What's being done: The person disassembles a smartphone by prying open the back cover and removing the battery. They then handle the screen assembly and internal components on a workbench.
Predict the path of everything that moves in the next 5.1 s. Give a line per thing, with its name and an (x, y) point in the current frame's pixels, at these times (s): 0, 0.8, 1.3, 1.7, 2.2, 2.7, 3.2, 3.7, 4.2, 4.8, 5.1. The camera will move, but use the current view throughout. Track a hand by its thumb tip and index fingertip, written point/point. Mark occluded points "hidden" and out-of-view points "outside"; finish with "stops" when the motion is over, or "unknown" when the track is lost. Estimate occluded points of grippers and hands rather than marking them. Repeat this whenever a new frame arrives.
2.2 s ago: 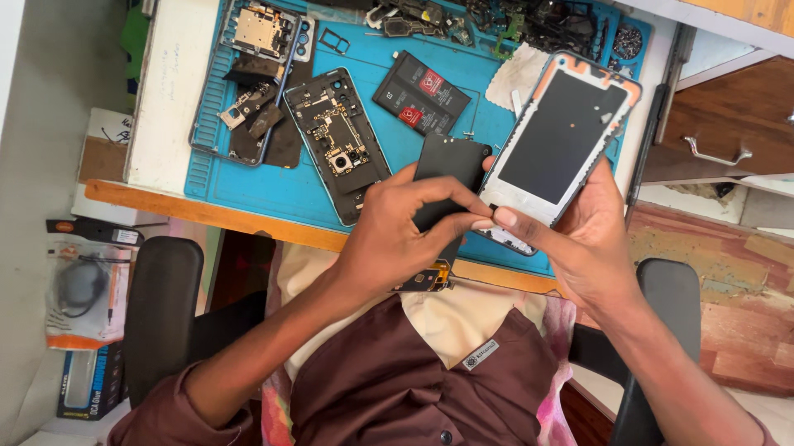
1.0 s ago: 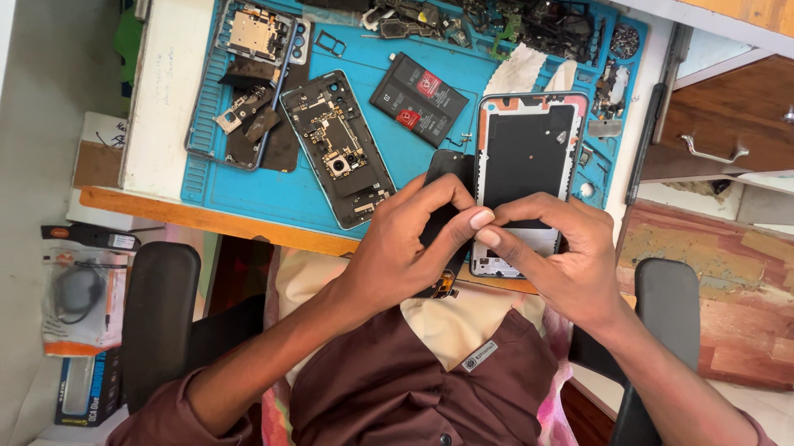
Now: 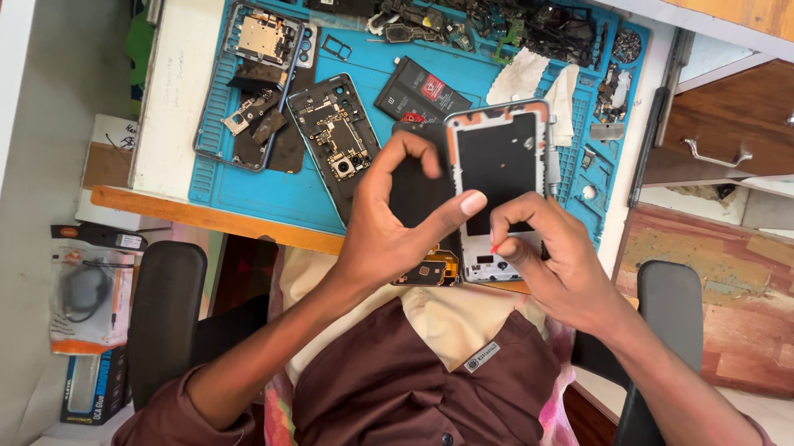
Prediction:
white phone midframe with black centre: (504, 192) (489, 202) (508, 223) (512, 222) (510, 226) (514, 221) (541, 214) (517, 251) (499, 262) (483, 274) (487, 272)
black cracked phone display panel: (424, 204) (412, 206) (431, 215) (442, 215) (443, 216) (445, 215) (431, 139) (440, 158) (431, 146) stops
left hand: (476, 201)/(433, 180) (475, 197)/(449, 224) (495, 217)/(465, 232) (497, 219)/(476, 226) (497, 217)/(475, 230) (493, 206)/(477, 216) (436, 151)/(393, 52) (443, 168)/(416, 91) (484, 214)/(483, 184) (466, 212)/(472, 194) (468, 204)/(467, 192)
right hand: (495, 240)/(501, 235) (672, 128)/(680, 122) (529, 203)/(548, 131) (556, 171)/(543, 133) (546, 191)/(544, 133) (555, 173)/(546, 128) (581, 149)/(563, 117) (544, 192)/(536, 145) (519, 220)/(522, 170) (497, 230)/(503, 186) (505, 225)/(510, 178)

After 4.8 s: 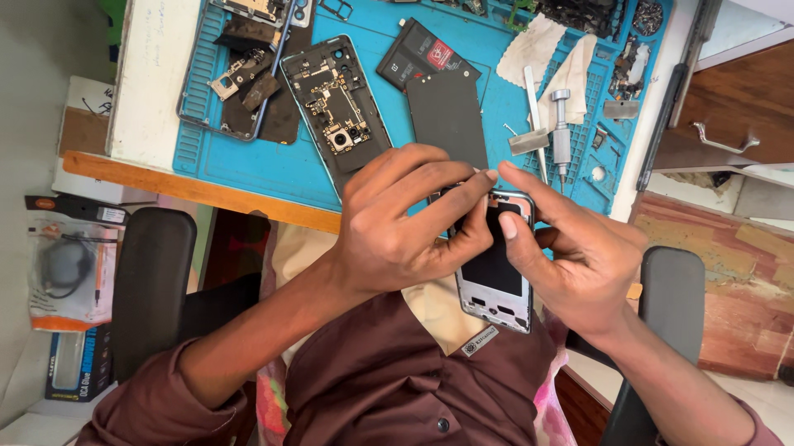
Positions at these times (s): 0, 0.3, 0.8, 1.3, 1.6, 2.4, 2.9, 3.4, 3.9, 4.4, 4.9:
white phone midframe with black centre: (494, 260) (498, 259) (493, 266) (502, 266) (508, 265) (500, 263) (473, 220) (342, 155) (354, 196) (365, 221) (372, 219)
black cracked phone display panel: (448, 128) (448, 128) (448, 128) (448, 128) (448, 128) (448, 128) (448, 128) (439, 139) (506, 136) (492, 159) (492, 163)
left hand: (480, 195)/(488, 175) (482, 187)/(483, 173) (477, 197)/(477, 173) (479, 183)/(483, 162) (460, 175)/(464, 162) (480, 183)/(485, 167) (457, 139)/(471, 132) (298, 18)/(327, 43) (327, 43)/(376, 84) (353, 75)/(412, 100) (361, 73)/(400, 109)
right hand: (508, 215)/(518, 168) (517, 210)/(525, 161) (501, 209)/(499, 159) (504, 199)/(493, 162) (512, 195)/(501, 156) (502, 201)/(494, 159) (576, 157)/(531, 131) (434, 188)/(474, 121) (567, 157)/(553, 132) (533, 185)/(537, 157) (531, 186)/(535, 158)

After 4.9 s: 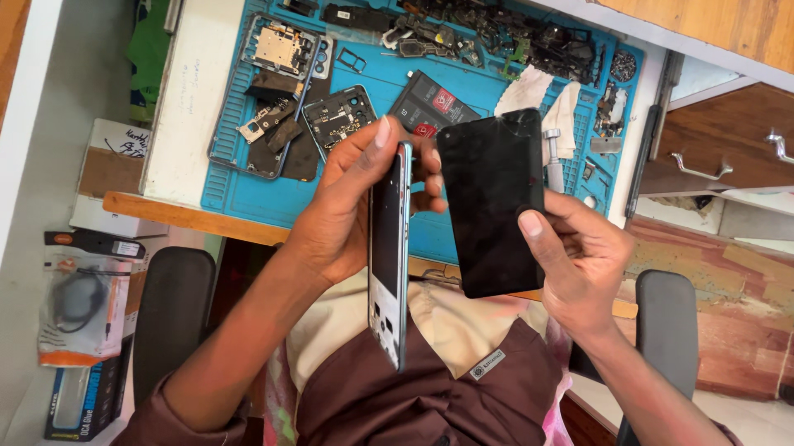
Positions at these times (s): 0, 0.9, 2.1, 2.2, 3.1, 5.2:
white phone midframe with black centre: (390, 251) (402, 268) (407, 275) (407, 276) (414, 271) (428, 273)
black cracked phone display panel: (496, 203) (485, 209) (484, 221) (484, 221) (496, 210) (773, 265)
left hand: (382, 128)/(413, 155) (468, 216)/(478, 131) (486, 256)/(495, 136) (484, 257)/(491, 138) (478, 261)/(483, 124) (467, 191)/(470, 134)
right hand: (528, 218)/(529, 193) (523, 218)/(527, 189) (525, 221)/(530, 193) (524, 221)/(528, 196) (534, 216)/(536, 191) (773, 304)/(781, 305)

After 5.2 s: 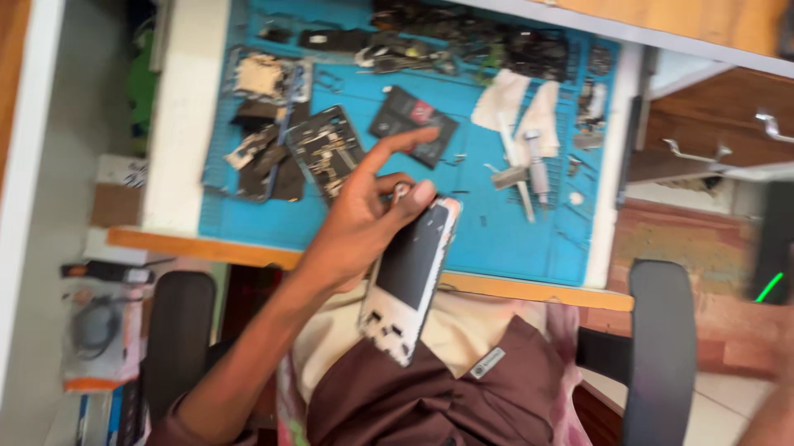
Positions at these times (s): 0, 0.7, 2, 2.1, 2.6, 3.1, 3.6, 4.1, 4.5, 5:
white phone midframe with black centre: (409, 275) (440, 277) (441, 254) (440, 252) (450, 265) (393, 261) (383, 261) (367, 267) (355, 271) (346, 264)
black cracked phone display panel: (774, 242) (721, 310) hidden hidden hidden hidden hidden hidden hidden hidden
small dark flat scraper blade: (587, 141) (587, 141) (587, 141) (587, 141) (587, 141) (587, 141) (586, 140) (613, 157) (489, 239) (425, 249)
left hand: (438, 193)/(441, 138) (459, 204)/(466, 172) (415, 203)/(419, 164) (415, 202)/(419, 163) (365, 173)/(372, 146) (318, 189)/(407, 175) (300, 185)/(394, 148) (276, 191)/(346, 179) (269, 191)/(334, 187) (261, 190)/(327, 186)
right hand: (781, 282)/(791, 282) (737, 356)/(713, 350) (454, 263)/(443, 260) (456, 262)/(446, 259) (465, 277)/(454, 274) (467, 262)/(463, 271) (598, 157)/(587, 117) (594, 162)/(583, 162) (465, 257)/(481, 215) (420, 268)/(411, 246)

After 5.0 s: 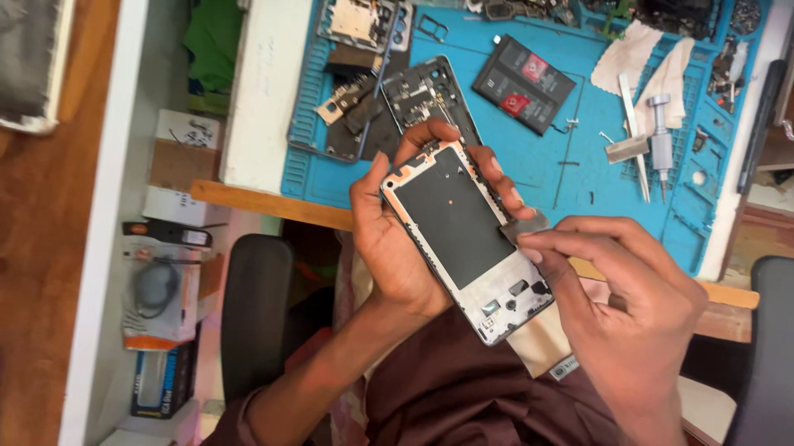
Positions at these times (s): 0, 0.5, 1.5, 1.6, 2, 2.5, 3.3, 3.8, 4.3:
white phone midframe with black centre: (464, 239) (476, 247) outside hidden hidden hidden outside (564, 185) (467, 142)
small dark flat scraper blade: (525, 229) (548, 232) hidden hidden hidden hidden hidden (620, 111) (476, 97)
left hand: (376, 153)/(450, 152) (386, 161)/(479, 129) unknown
right hand: (537, 249)/(535, 224) (567, 241)/(577, 201) unknown

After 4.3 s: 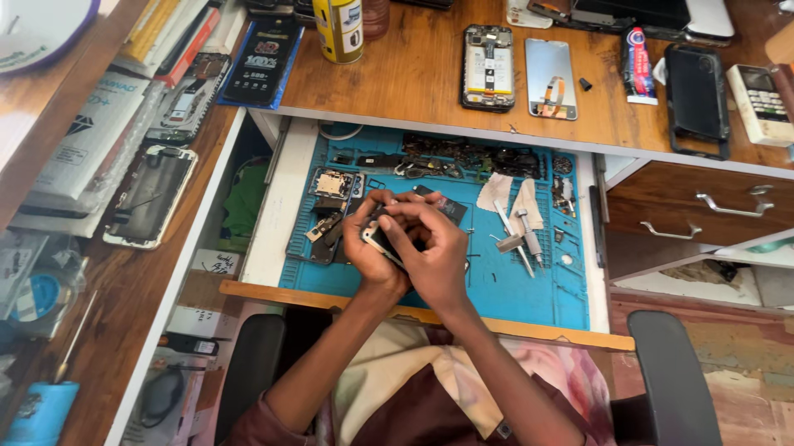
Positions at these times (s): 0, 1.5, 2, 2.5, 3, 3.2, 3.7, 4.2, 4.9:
white phone midframe with black centre: (387, 243) (401, 248) (402, 255) (398, 252) (401, 257) (410, 261) (407, 247) stops
small dark flat scraper blade: (381, 214) (404, 218) (407, 227) (398, 232) (390, 236) (400, 229) (398, 220) (401, 227) (394, 245)
left hand: (365, 203)/(393, 206) (371, 207)/(397, 219) (377, 222)/(397, 219) (377, 220)/(403, 201) (378, 210)/(403, 224) (386, 210)/(440, 209) (380, 199)/(413, 215) (389, 202)/(406, 235) (396, 204)/(412, 237)
right hand: (384, 223)/(389, 211) (409, 226)/(414, 217) (412, 234)/(414, 227) (404, 240)/(407, 228) (397, 242)/(400, 231) (404, 234)/(409, 223) (405, 232)/(407, 218) (410, 235)/(413, 222) (400, 254)/(404, 240)

